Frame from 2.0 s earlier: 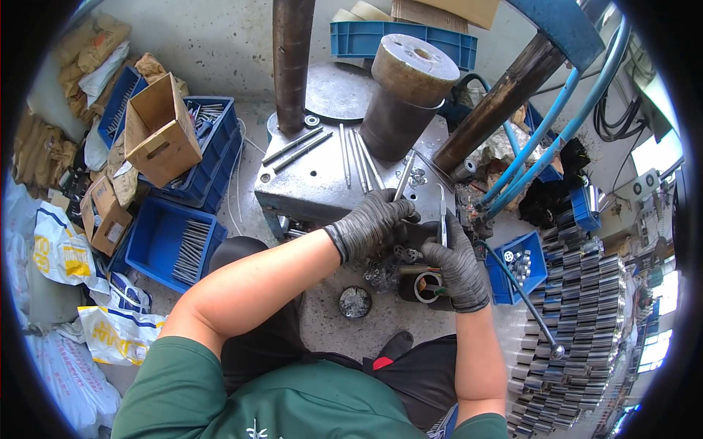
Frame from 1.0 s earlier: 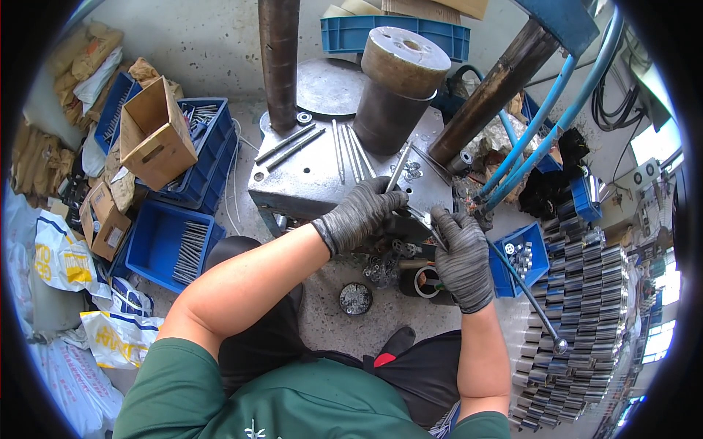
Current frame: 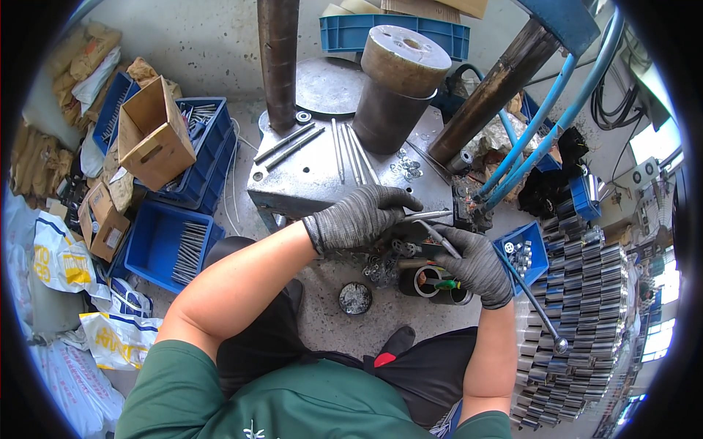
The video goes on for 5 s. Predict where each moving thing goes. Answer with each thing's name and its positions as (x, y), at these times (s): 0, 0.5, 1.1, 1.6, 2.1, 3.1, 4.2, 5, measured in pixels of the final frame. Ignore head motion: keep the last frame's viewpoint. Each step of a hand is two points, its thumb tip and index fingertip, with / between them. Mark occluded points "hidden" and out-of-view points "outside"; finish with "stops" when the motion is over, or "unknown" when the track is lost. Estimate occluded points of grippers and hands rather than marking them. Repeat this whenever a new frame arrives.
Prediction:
metal snap-ring pliers: (442, 240) (432, 241) (444, 229) (439, 218) (400, 209) (409, 219) (441, 210) (437, 210)
steel shaft: (417, 217) (407, 224) (375, 160) (298, 133) (282, 136) stops
steel shaft: (337, 151) (337, 151) (337, 151) (337, 151) (337, 151) (353, 155) (423, 188) (418, 185)
left hand: (407, 217)/(419, 208) (404, 215)/(418, 222) (371, 176)/(375, 171) (302, 153)/(307, 144) (325, 161)/(334, 147) (348, 205)/(357, 193) (411, 204)/(413, 190) (412, 212)/(412, 206)
right hand: (438, 260)/(437, 231) (428, 254)/(429, 222) (432, 251)/(426, 230) (437, 229)/(439, 208) (413, 218)/(409, 195) (407, 219)/(411, 211) (419, 210)/(426, 202) (414, 219)/(417, 212)

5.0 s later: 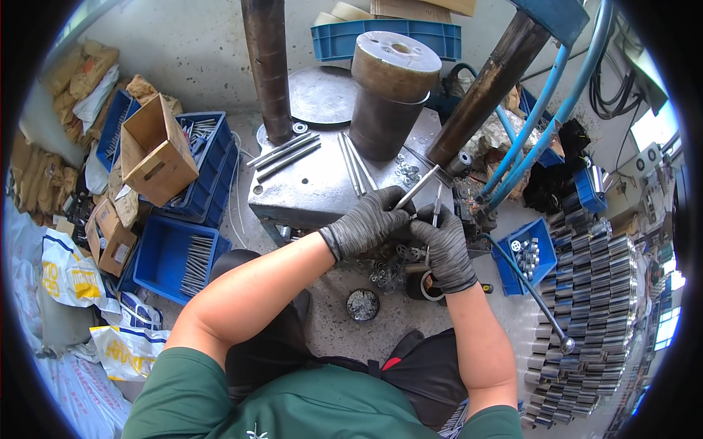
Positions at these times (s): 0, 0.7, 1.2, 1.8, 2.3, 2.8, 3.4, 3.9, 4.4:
metal snap-ring pliers: (436, 214) (417, 223) (453, 189) (424, 217) (421, 220) (458, 207) (444, 231) (419, 240) (413, 236)
steel shaft: (413, 191) (395, 200) (374, 177) (366, 172) (373, 171) (402, 185) (409, 207) (414, 209) (400, 193)
left hand: (411, 217)/(411, 211) (408, 216)/(409, 210) (391, 193)/(386, 190) (387, 185)/(382, 189) (393, 192)/(387, 193) (389, 194)/(390, 187) (393, 207)/(398, 202) (390, 213)/(409, 202) (376, 194)/(400, 188)
right hand: (413, 224)/(416, 216) (406, 233)/(416, 225) (438, 198)/(444, 191) (439, 235)/(429, 201) (437, 233)/(425, 203) (451, 224)/(453, 195) (443, 248)/(439, 220) (421, 259)/(413, 229) (406, 258)/(400, 226)

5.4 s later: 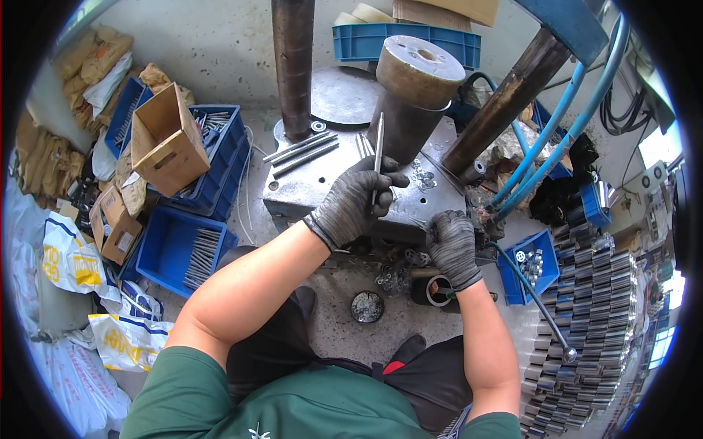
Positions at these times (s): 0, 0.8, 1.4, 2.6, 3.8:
metal snap-ring pliers: (429, 230) (454, 230) (445, 222) (429, 226) (468, 234)
steel shaft: (378, 157) (432, 210) (418, 192) (388, 177) (419, 208)
left hand: (387, 182)/(392, 165) (427, 234)/(428, 224) (414, 217)/(415, 212) (402, 195)/(397, 197) (401, 210)/(416, 197)
right hand: (433, 232)/(435, 224) (435, 232)/(439, 227) (426, 235)/(430, 227) (444, 242)/(435, 211) (462, 252)/(461, 221)

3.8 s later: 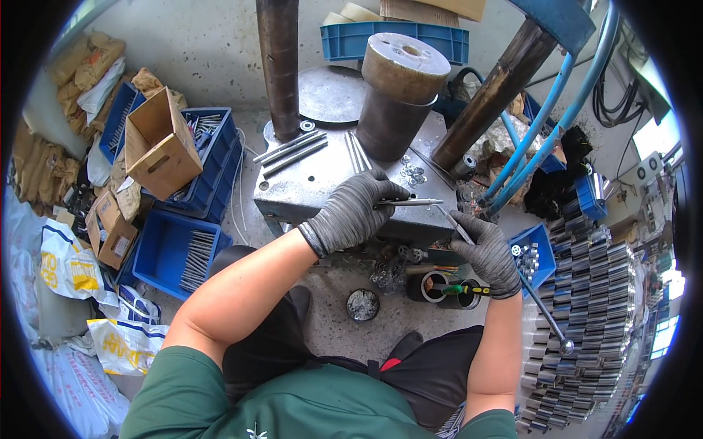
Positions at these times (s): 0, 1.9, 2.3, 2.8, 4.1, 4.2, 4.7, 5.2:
metal snap-ring pliers: (459, 228) (446, 224) (445, 227) (447, 227) (454, 229) (439, 227) (419, 227) (451, 219)
steel shaft: (406, 202) (292, 142) (286, 145) stops
steel shaft: (353, 159) (353, 159) (353, 159) (353, 159) (353, 159) (353, 159) (346, 170) (336, 147)
left hand: (390, 205)/(405, 192) (301, 164)/(302, 154) (314, 169)/(316, 159) (441, 430)/(442, 417) (364, 205)/(367, 183) (355, 204)/(356, 181) (341, 222)/(354, 200) (341, 152)/(347, 143)
right hand: (454, 246)/(452, 215) (438, 235)/(442, 209) (438, 237)/(443, 213) (441, 242)/(439, 215) (456, 232)/(454, 213) (445, 233)/(442, 213) (421, 230)/(423, 217) (438, 221)/(443, 215)

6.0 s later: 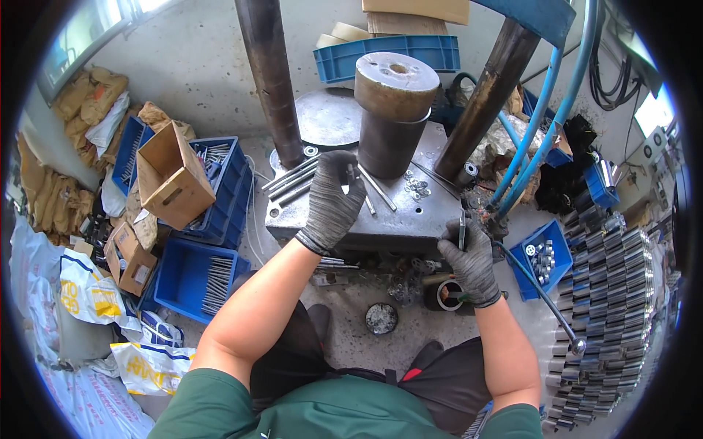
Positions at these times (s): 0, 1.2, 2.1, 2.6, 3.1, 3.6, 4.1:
metal snap-ring pliers: (462, 233) (447, 232) (427, 242) (426, 242) (442, 243) (462, 235) (471, 237)
steel shaft: (350, 176) (392, 214) (376, 205) (377, 205) (389, 202) (411, 227) (409, 225)
left hand: (359, 175)/(353, 151) (416, 232)/(412, 234) (401, 221)/(395, 225) (396, 222)/(393, 226) (395, 216)/(393, 218) (402, 234)/(404, 221) (401, 232)/(402, 218)
right hand: (442, 244)/(446, 227) (432, 253)/(439, 215) (445, 254)/(432, 229) (444, 250)/(431, 230) (445, 252)/(440, 227) (458, 251)/(458, 225) (468, 251)/(467, 226)

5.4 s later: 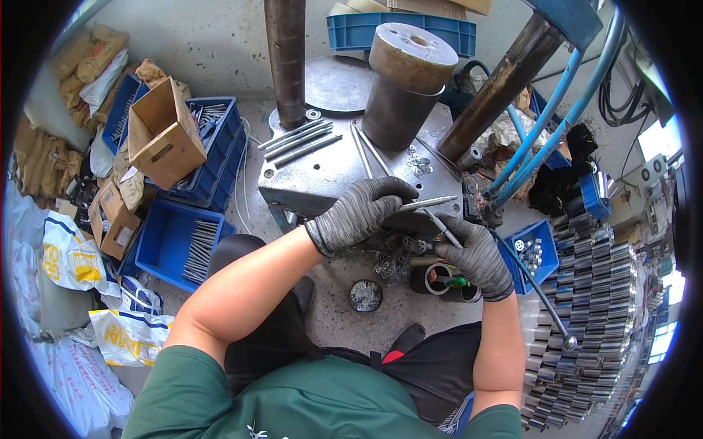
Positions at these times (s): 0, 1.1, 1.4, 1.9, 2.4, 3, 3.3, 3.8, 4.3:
metal snap-ring pliers: (444, 229) (422, 236) (417, 233) (411, 186) (414, 215) (463, 212) (460, 211) (438, 214) (431, 215)
steel shaft: (420, 204) (417, 204) (397, 180) (376, 152) (361, 144) (413, 190) (419, 195) (387, 164) (386, 165)
left hand: (399, 202)/(412, 193) (387, 213)/(415, 200) (380, 188)/(403, 180) (373, 170)/(389, 152) (372, 155)/(379, 135) (427, 212)/(423, 207) (432, 218)/(427, 217) (405, 185)/(403, 191) (404, 187)/(398, 189)
right hand: (440, 251)/(433, 219) (420, 251)/(416, 222) (410, 256)/(402, 229) (417, 195)/(415, 178) (421, 216)/(421, 207) (433, 224)/(441, 212) (430, 222)/(442, 212) (444, 238)/(447, 197) (446, 233)/(438, 204)

